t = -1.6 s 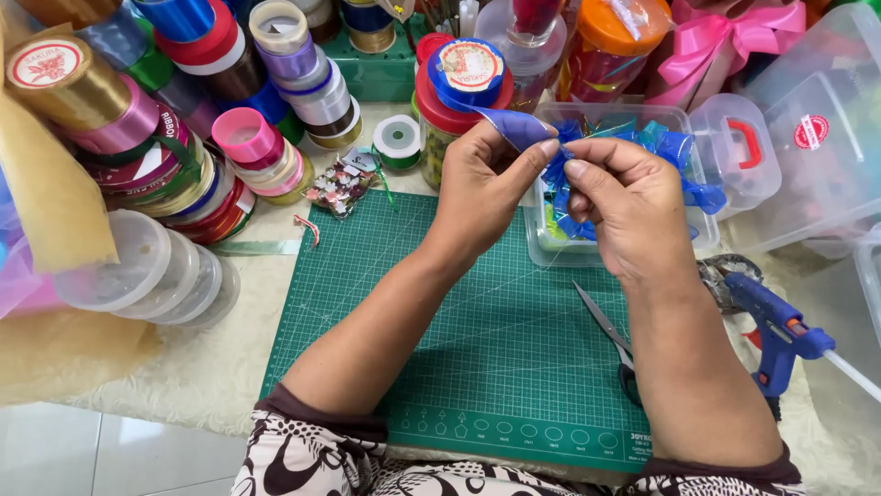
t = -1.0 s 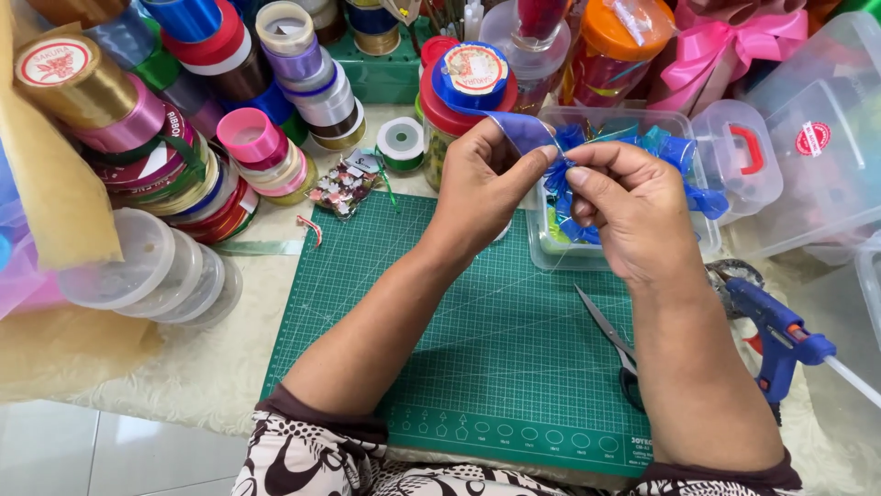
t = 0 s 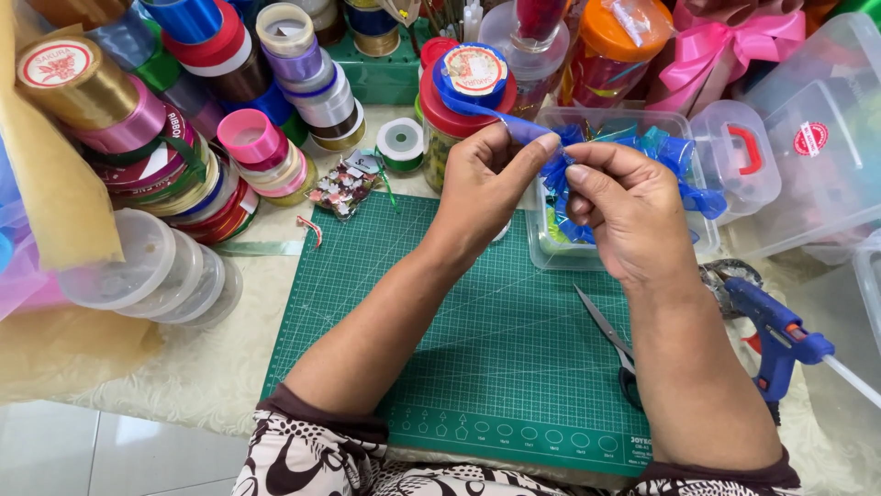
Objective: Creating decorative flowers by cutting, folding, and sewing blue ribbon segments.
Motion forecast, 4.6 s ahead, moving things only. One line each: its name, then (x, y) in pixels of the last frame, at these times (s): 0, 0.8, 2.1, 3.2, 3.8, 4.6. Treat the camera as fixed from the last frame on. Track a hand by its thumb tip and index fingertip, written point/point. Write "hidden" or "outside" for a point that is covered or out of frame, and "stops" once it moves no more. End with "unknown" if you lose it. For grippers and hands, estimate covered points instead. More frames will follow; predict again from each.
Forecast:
left hand: (558, 139)/(556, 135) (554, 151)/(549, 145) (559, 155)/(555, 151) (553, 156)/(548, 126) (555, 157)/(552, 128) (547, 143)/(548, 128)

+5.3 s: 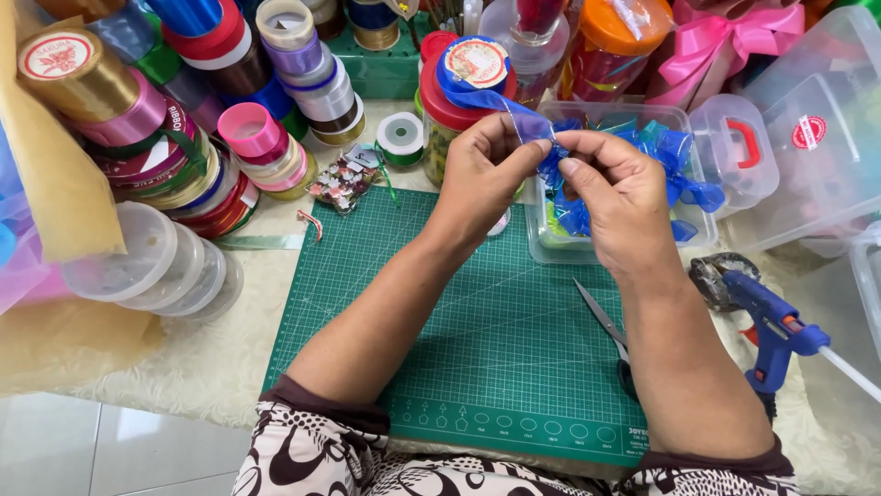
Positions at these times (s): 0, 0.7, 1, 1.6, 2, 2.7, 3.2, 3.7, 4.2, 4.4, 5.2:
left hand: (555, 139)/(552, 130) (545, 135)/(542, 118) (544, 135)/(541, 118) (545, 132)/(541, 121) (549, 134)/(544, 127) (546, 127)/(544, 118) (544, 134)/(545, 119) (544, 134)/(544, 123) (553, 135)/(549, 131) (549, 140)/(549, 141) (551, 147)/(549, 148)
right hand: (563, 161)/(557, 138) (566, 159)/(561, 135) (566, 160)/(561, 136) (562, 163)/(559, 142) (559, 162)/(558, 142) (559, 162)/(555, 140) (557, 164)/(553, 142) (559, 164)/(556, 144) (557, 160)/(557, 144) (554, 155)/(558, 141) (566, 148)/(579, 140)

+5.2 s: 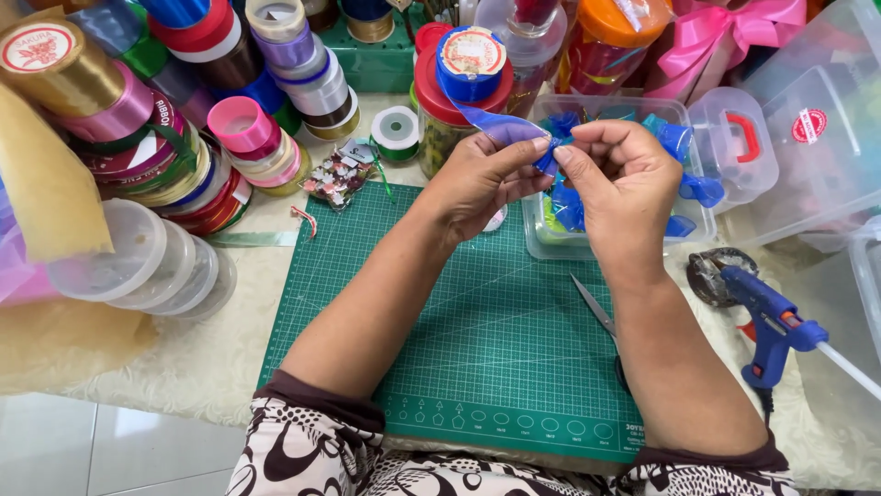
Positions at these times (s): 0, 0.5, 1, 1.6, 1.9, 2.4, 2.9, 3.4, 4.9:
sheer blue ribbon piece: (542, 149) (546, 145) (533, 145) (458, 196) (415, 212) (406, 204) (401, 216) (391, 213) (392, 215)
black-handled scissors: (608, 329) (608, 329) (615, 335) (621, 339) (624, 342) (613, 325) (515, 277) (498, 263) (478, 245)
left hand: (549, 142)/(546, 143) (552, 140)/(546, 134) (546, 141)/(540, 134) (470, 204)/(462, 186) (424, 222)/(420, 183) (414, 223)/(397, 159) (412, 236)/(417, 208) (402, 230)/(410, 202) (396, 233)/(407, 209)
right hand: (564, 143)/(577, 135) (565, 143)/(574, 132) (565, 140)/(564, 129) (634, 366)/(648, 345) (646, 382)/(653, 363) (635, 353)/(651, 342) (531, 318)/(549, 308) (511, 298)/(527, 288) (496, 272)/(506, 273)

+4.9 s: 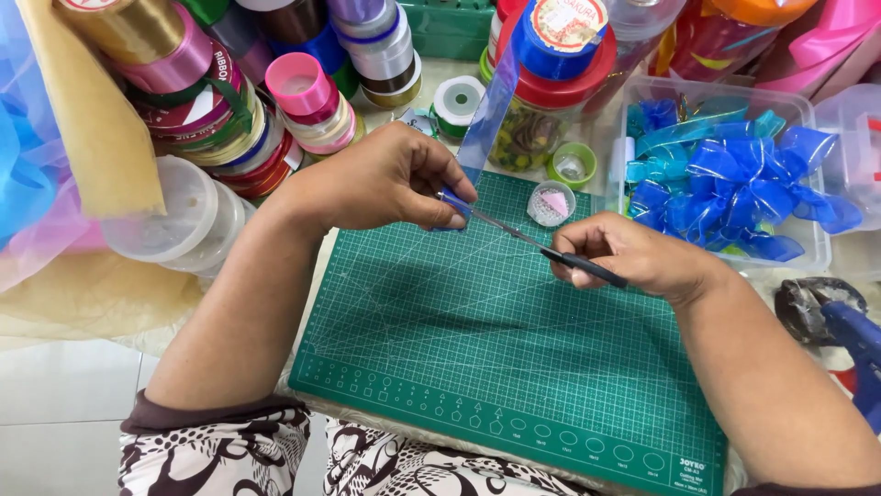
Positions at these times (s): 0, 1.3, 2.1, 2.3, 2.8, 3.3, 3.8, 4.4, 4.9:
sheer blue ribbon piece: (453, 205) (458, 202) (584, 218) (629, 166) (681, 165) (674, 165) (642, 134) (603, 91) (579, 76)
black-handled scissors: (548, 252) (592, 268) (673, 341) stops
sewing needle with white thread: hidden hidden hidden hidden (700, 175) (783, 223) outside outside (787, 167)
left hand: (456, 226)/(469, 200) (465, 219)/(478, 195) (591, 202)/(619, 114) (649, 156)/(674, 38) (698, 175)/(683, 43) (697, 173)/(681, 48) (651, 125)/(626, 6) (608, 80)/outside (582, 63)/outside
right hand: (562, 283)/(569, 283) (598, 299)/(615, 305) (624, 261)/(648, 190) (601, 215)/(621, 155) (702, 188)/(713, 180) (839, 240)/(791, 227) outside outside (804, 158)/(789, 160)

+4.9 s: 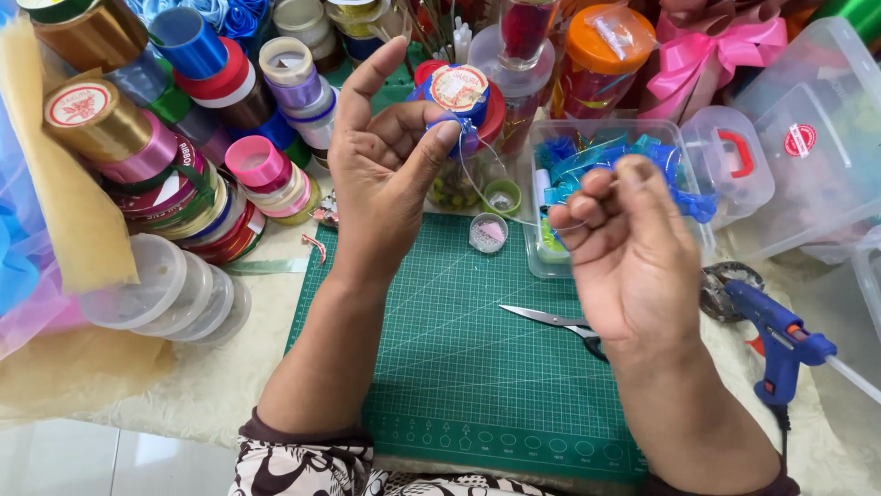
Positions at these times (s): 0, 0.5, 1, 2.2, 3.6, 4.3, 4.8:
sheer blue ribbon piece: (456, 134) (481, 154) (496, 174) (515, 182) (537, 227) (545, 250) (524, 238)
sewing needle with white thread: (621, 179) (514, 186) (533, 174) (533, 184) (558, 194) (565, 216) (564, 204)
left hand: (453, 125)/(398, 47) (482, 146)/(427, 63) (506, 175)/(478, 95) (522, 183)/(521, 120) (559, 209)/(543, 225) (556, 227)/(561, 231) (546, 215)/(549, 226)
right hand: (628, 172)/(621, 174) (532, 195)/(509, 190) (556, 172)/(553, 176) (537, 184)/(529, 189) (571, 177)/(573, 189) (572, 212)/(573, 220) (582, 191)/(582, 193)

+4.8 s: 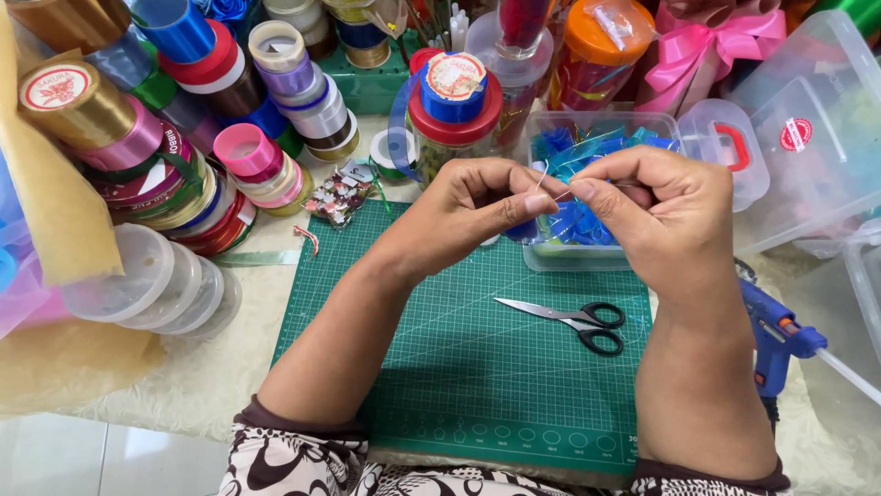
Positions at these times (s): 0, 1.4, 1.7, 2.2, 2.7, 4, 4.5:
sheer blue ribbon piece: (522, 227) (522, 217) (521, 215) (519, 214) (525, 169) (552, 199) (553, 197)
sewing needle with white thread: (562, 193) (591, 170) (597, 163) (600, 157) (697, 143) (542, 182) (540, 182)
left hand: (544, 204)/(547, 215) (540, 196)/(542, 189) (538, 191)/(535, 189) (534, 199)/(521, 192) (498, 184)/(491, 172) (521, 201)/(516, 198) (528, 205)/(522, 198)
right hand: (580, 180)/(580, 182) (597, 159)/(602, 162) (610, 151)/(613, 155) (612, 147)/(615, 150) (703, 135)/(710, 139) (550, 186)/(545, 164) (544, 190)/(539, 169)

